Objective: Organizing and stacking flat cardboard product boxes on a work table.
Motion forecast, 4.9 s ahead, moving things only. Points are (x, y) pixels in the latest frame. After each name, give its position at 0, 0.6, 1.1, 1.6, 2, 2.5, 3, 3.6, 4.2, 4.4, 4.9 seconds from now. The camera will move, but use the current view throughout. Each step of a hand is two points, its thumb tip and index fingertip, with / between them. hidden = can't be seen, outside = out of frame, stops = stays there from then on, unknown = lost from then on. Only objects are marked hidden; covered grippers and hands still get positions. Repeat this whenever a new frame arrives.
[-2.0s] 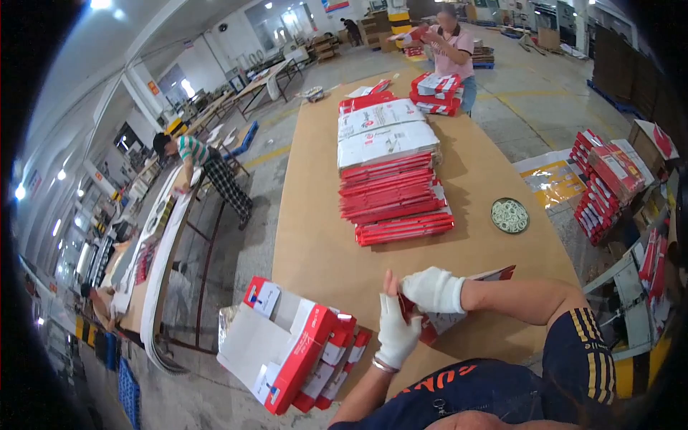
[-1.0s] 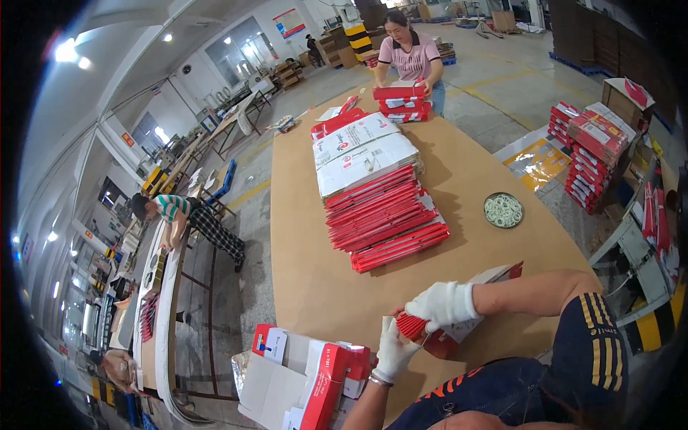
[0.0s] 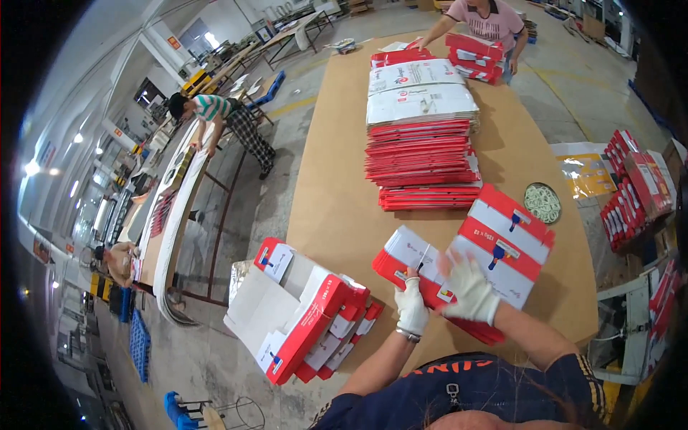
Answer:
bundle of red and white flat boxes: (478, 263) (477, 281) (481, 281) (477, 279) (477, 281) (488, 313) (486, 293) (308, 305) (279, 315) stops
left hand: (411, 269)/(407, 267) (445, 292)/(440, 273) (431, 301)/(423, 279) (466, 317)/(463, 290) (457, 287)/(443, 270) (467, 311)/(459, 298) (455, 304)/(463, 306) (260, 322)/(265, 317) (250, 329)/(256, 326) (253, 330)/(260, 329) (232, 336)/(226, 333)
right hand: (439, 314)/(441, 260) (453, 332)/(445, 312) (469, 344)/(461, 322) (462, 340)/(454, 329) (488, 308)/(500, 294) (531, 319)/(534, 306) (516, 313)/(515, 303) (366, 335)/(359, 320) (316, 338)/(317, 330) (313, 342)/(315, 337) (376, 302)/(377, 296)

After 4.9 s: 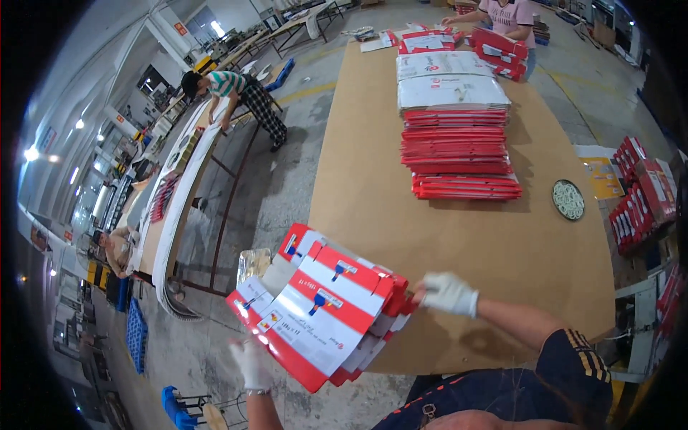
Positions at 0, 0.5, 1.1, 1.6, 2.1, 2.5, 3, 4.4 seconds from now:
bundle of red and white flat boxes: hidden (449, 152) (452, 152) (470, 165) (464, 185) (463, 182) (466, 188) (502, 272)
left hand: (248, 336)/(239, 332) (470, 304)/(468, 285) (481, 211)/(466, 186) (459, 184)/(458, 189) (450, 190)/(439, 201) (447, 198)/(439, 202) (447, 199)/(438, 202) (489, 295)/(484, 265)
right hand: (420, 299)/(419, 293) (466, 155)/(459, 136) (469, 146)/(464, 141) (500, 166)/(492, 154) (488, 211)/(477, 199) (490, 216)/(475, 191) (467, 223)/(457, 199) (497, 271)/(496, 258)

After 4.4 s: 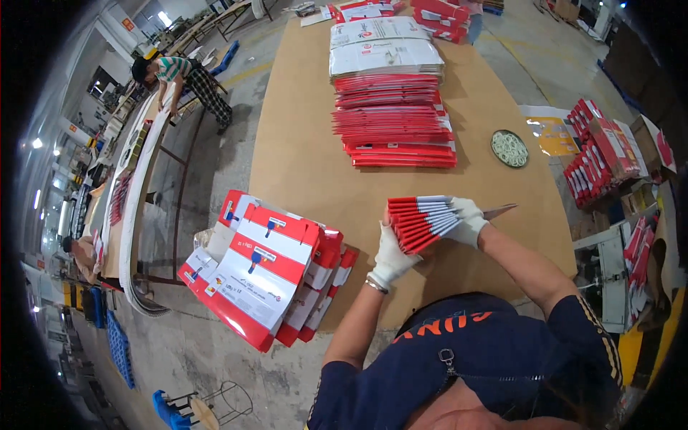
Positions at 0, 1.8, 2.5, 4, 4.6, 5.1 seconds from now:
bundle of red and white flat boxes: (435, 220) (438, 216) (434, 214) (438, 241) (443, 234) (443, 243)
left hand: (423, 243)/(414, 215) (422, 229)/(403, 217) (419, 230)/(401, 214) (412, 253)/(397, 243) (433, 245)/(411, 241) (424, 255)/(399, 243)
right hand: (432, 221)/(430, 209) (431, 246)/(430, 205) (427, 238)/(426, 206) (494, 167)/(491, 165) (502, 157)/(503, 154) (509, 150)/(507, 150)

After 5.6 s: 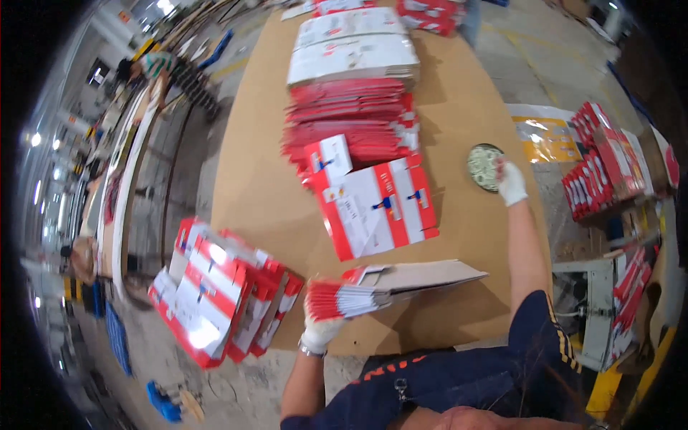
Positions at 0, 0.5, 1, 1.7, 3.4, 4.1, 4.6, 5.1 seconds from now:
bundle of red and white flat boxes: (387, 288) (368, 309) (375, 312) (339, 319) (377, 298) (423, 289) (426, 286) (429, 292)
pale rubber band: (497, 168) (408, 363) (429, 385) hidden hidden hidden hidden hidden
left hand: (358, 312)/(345, 291) (383, 306)/(354, 272) (381, 307)/(353, 275) (362, 320)/(327, 268) (336, 279)/(329, 264) (383, 303)/(379, 279) (373, 296)/(363, 271) (408, 283)/(389, 268)
right hand: (504, 159)/(500, 157) (426, 365)/(415, 336) (425, 403)/(410, 365) (358, 310)/(352, 285) (344, 316)/(369, 257) (398, 335)/(388, 315) (413, 343)/(407, 320) (462, 293)/(478, 280)

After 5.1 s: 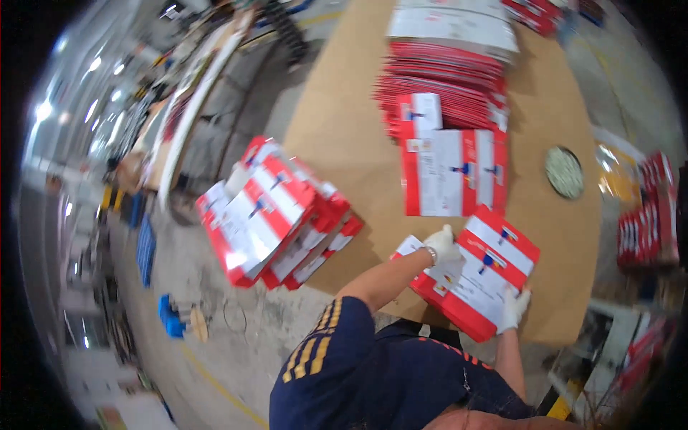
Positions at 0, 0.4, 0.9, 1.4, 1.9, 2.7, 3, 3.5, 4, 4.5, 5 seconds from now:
bundle of red and white flat boxes: (480, 271) (488, 281) (502, 281) (368, 147) (253, 161) (251, 198) stops
loose red and white flat box: (451, 169) (451, 169) (451, 169) (451, 169) (451, 169) (451, 169) (451, 169) (455, 169) (442, 211) (444, 231) (446, 229)
left hand: (462, 256)/(449, 236) (457, 293)/(466, 278) (470, 281)/(478, 268) (407, 219)/(406, 209) (248, 231)/(226, 227) (252, 247)/(237, 241) (240, 252)/(215, 249) (330, 283)/(318, 255) (410, 192)/(407, 190) (399, 217)/(400, 217) unknown
right hand: (507, 284)/(524, 278) (558, 287)/(554, 282) (549, 258)/(544, 257) (465, 185)/(446, 162) (295, 132)/(294, 140) (283, 174)/(303, 165) (275, 174)/(295, 171) (447, 149)/(467, 124) (439, 178)/(432, 170) (456, 128)/(450, 89) (457, 106)/(453, 93)

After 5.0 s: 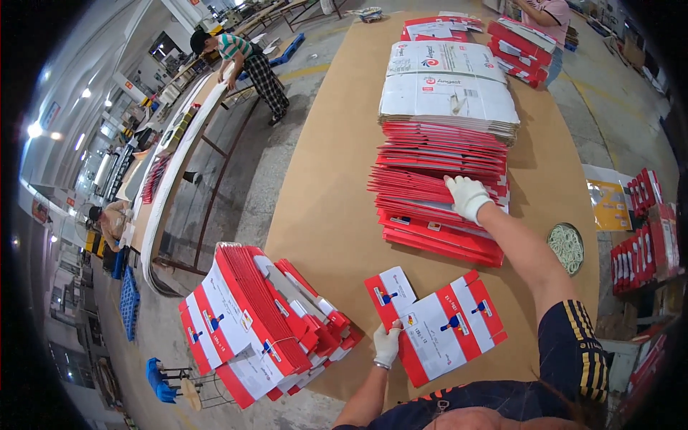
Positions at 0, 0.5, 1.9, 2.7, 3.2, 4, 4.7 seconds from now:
bundle of red and white flat boxes: (432, 188) (444, 166) (466, 356) (470, 360) (466, 347) (469, 325) (466, 344)
right hand: (455, 198)/(451, 182) (496, 186)/(491, 172) (476, 375)/(483, 340) (472, 371)/(482, 352) (468, 364)/(478, 338) (464, 395)/(489, 367) (444, 401)/(450, 385)

